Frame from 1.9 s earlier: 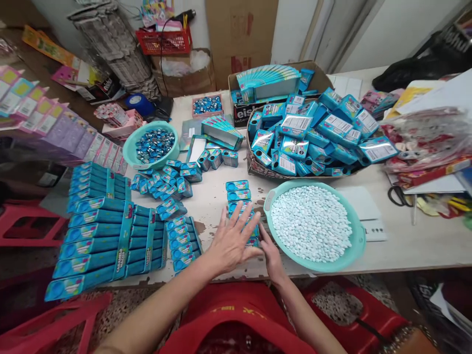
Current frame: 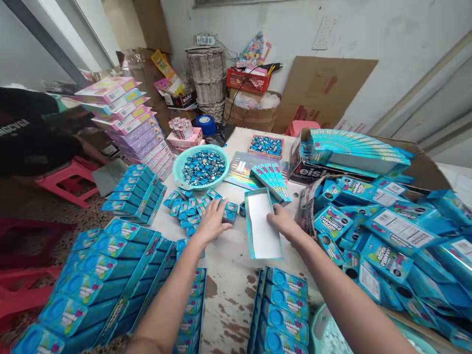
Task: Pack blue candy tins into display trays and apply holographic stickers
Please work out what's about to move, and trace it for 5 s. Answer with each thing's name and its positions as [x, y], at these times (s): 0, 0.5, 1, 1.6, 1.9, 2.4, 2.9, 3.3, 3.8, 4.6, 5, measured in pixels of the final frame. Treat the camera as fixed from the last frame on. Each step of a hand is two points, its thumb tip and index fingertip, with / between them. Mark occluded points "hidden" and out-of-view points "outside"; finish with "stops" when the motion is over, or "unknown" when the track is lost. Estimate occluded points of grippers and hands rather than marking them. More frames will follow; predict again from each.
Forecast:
blue display tray with white interior: [263, 224] [264, 229] [257, 229] [247, 238] [248, 253] stops
bunch of blue candy tins: hidden hidden [191, 247] [194, 247] [194, 247] [198, 248] [198, 244] [201, 242] [200, 242] [252, 232] [250, 230]
left hand: [233, 226]/[231, 203] [233, 220]/[237, 220] [216, 231]/[210, 224] [193, 226]/[193, 221] [187, 233]/[190, 224] [195, 259]/[194, 230] [197, 254]/[204, 232] [202, 258]/[210, 232] [205, 253]/[207, 225] [248, 247]/[265, 227] [231, 239]/[234, 211]
right hand: [267, 215]/[265, 210] [268, 215]/[268, 221] [263, 221]/[262, 219] [252, 237]/[252, 233] [251, 252]/[256, 251] [245, 252]/[253, 253] [233, 236]/[242, 234] [222, 236]/[227, 228] [239, 229]/[241, 227] [259, 246]/[256, 245] [263, 232]/[261, 228]

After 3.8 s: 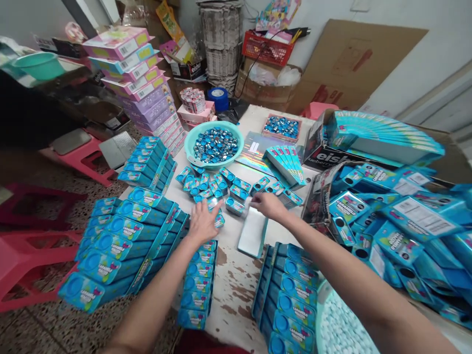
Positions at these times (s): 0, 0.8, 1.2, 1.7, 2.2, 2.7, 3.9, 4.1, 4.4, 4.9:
bunch of blue candy tins: [214, 214] [262, 210] stops
blue candy tin: hidden hidden [240, 201] [239, 210] [223, 216] [223, 209] [217, 214] [219, 216] [217, 218] [232, 214]
blue candy tin: hidden hidden [245, 184] [239, 183] [237, 197] [235, 199] [229, 215] [227, 217] [226, 212] [235, 207]
left hand: [218, 225]/[220, 200] [258, 223]/[277, 205] [243, 214]/[248, 188] [234, 213]/[238, 200] [214, 221]/[212, 207] [229, 225]/[212, 206] [219, 228]/[214, 202] [221, 228]/[212, 200] [211, 229]/[216, 204] [226, 231]/[240, 205]
right hand: [252, 205]/[254, 204] [268, 223]/[265, 222] [275, 210]/[273, 207] [239, 187]/[241, 182] [238, 201]/[239, 194] [237, 204]/[238, 196] [227, 214]/[229, 209] [228, 211]/[231, 209] [233, 215]/[229, 205] [272, 197]/[273, 189]

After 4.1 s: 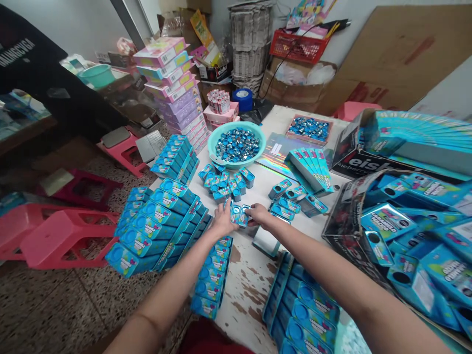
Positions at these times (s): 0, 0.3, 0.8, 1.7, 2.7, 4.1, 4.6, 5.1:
blue candy tin: [236, 213] [234, 216] [250, 213] [252, 218] [254, 220] [278, 233] [272, 228] [274, 226]
blue candy tin: [244, 215] [243, 211] [253, 207] [256, 208] [254, 211] [282, 225] [277, 220] [279, 219]
blue candy tin: hidden hidden hidden [251, 199] [243, 201] [274, 243] [268, 236] [271, 235]
left hand: [238, 226]/[231, 197] [228, 225]/[234, 202] [243, 229]/[258, 205] [249, 228]/[259, 200] [255, 226]/[265, 211] [266, 244]/[293, 237] [263, 236]/[279, 235] [267, 237]/[283, 235]
right hand: [246, 210]/[248, 208] [250, 214]/[247, 204] [293, 201]/[295, 193] [286, 235]/[288, 196] [282, 230]/[289, 196] [289, 208]/[293, 201] [289, 206]/[294, 198] [284, 202]/[293, 194]

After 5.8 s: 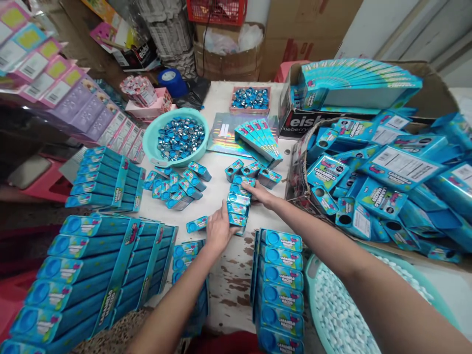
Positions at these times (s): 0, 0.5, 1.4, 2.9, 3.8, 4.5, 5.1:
blue display tray with white interior: [237, 213] [238, 214] [239, 218] [238, 218] [240, 210] [233, 222] [227, 232]
bunch of blue candy tins: [240, 190] [242, 192] [243, 192] [241, 192] [243, 184] [237, 196] [231, 201]
blue candy tin: [236, 219] [234, 221] [234, 219] [237, 216] hidden hidden [228, 233]
blue candy tin: [237, 208] [236, 211] [237, 210] [238, 209] hidden hidden [231, 222]
blue candy tin: [198, 224] [198, 224] [230, 238] [235, 228] hidden hidden [226, 246]
fanned stack of blue display trays: [258, 141] [258, 141] [258, 141] [258, 141] [258, 141] [253, 136] [260, 120]
left hand: [234, 225]/[225, 200] [233, 226]/[220, 198] [210, 242]/[227, 231] [233, 232]/[245, 217] [259, 212]/[254, 189] [251, 222]/[248, 199] [247, 117]/[245, 127]
right hand: [240, 182]/[244, 180] [243, 201]/[247, 179] [246, 232]/[231, 192] [245, 226]/[230, 191] [265, 191]/[265, 185] [254, 147]/[267, 137] [248, 145]/[268, 123]

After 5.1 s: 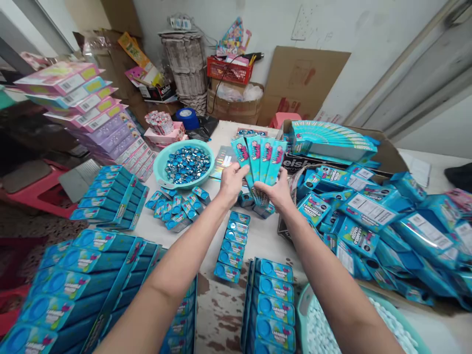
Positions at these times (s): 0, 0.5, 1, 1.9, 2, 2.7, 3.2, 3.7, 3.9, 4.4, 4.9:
blue display tray with white interior: [243, 160] [221, 227] [231, 254] stops
bunch of blue candy tins: hidden [195, 204] [195, 204] [191, 209] [188, 207] [189, 208] [195, 219] [199, 217] [196, 217] [198, 226] [207, 225]
left hand: [254, 162]/[251, 168] [235, 225]/[235, 227] [180, 225]/[175, 217] [195, 222]/[181, 215] [193, 226]/[179, 210] [183, 223]/[181, 209] [193, 233]/[196, 206] [197, 230]/[198, 209] [189, 231]/[193, 209] [200, 237]/[200, 209] [205, 241]/[201, 200]

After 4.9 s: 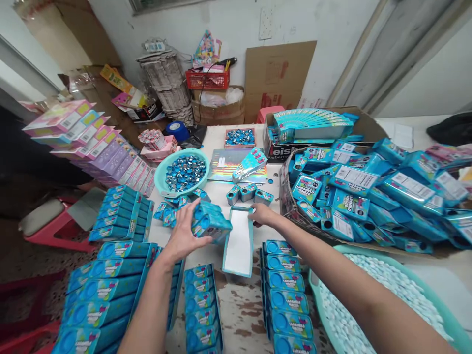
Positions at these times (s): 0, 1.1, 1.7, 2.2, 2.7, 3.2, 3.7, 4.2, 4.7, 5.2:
bunch of blue candy tins: [209, 219] [238, 217] [237, 218] [237, 218] [237, 218] [237, 219] [236, 217] [238, 214] stops
blue candy tin: hidden [182, 204] [205, 221] [208, 226] [215, 221] [215, 219] [215, 219] [218, 220] [218, 221] [202, 214]
blue candy tin: hidden hidden [196, 225] [192, 231] [209, 227] [208, 228] [209, 227] [215, 231] [214, 230] [196, 227]
blue candy tin: hidden hidden [188, 206] [188, 206] [188, 206] [190, 210] [206, 236] [215, 237] [215, 236] [205, 236]
left hand: [211, 235]/[201, 200] [192, 209]/[173, 201] [210, 221]/[193, 220] [191, 237]/[191, 229] [201, 229]/[219, 215] [185, 210]/[193, 205] [199, 238]/[208, 229] [218, 243]/[219, 214] [215, 245]/[221, 222] [207, 237]/[201, 204]
right hand: [250, 219]/[248, 213] [246, 240]/[242, 207] [245, 240]/[241, 209] [245, 240]/[241, 208] [245, 241]/[240, 207] [245, 240]/[242, 209] [245, 240]/[242, 203] [246, 236]/[240, 206] [248, 236]/[242, 202] [249, 237]/[244, 198]

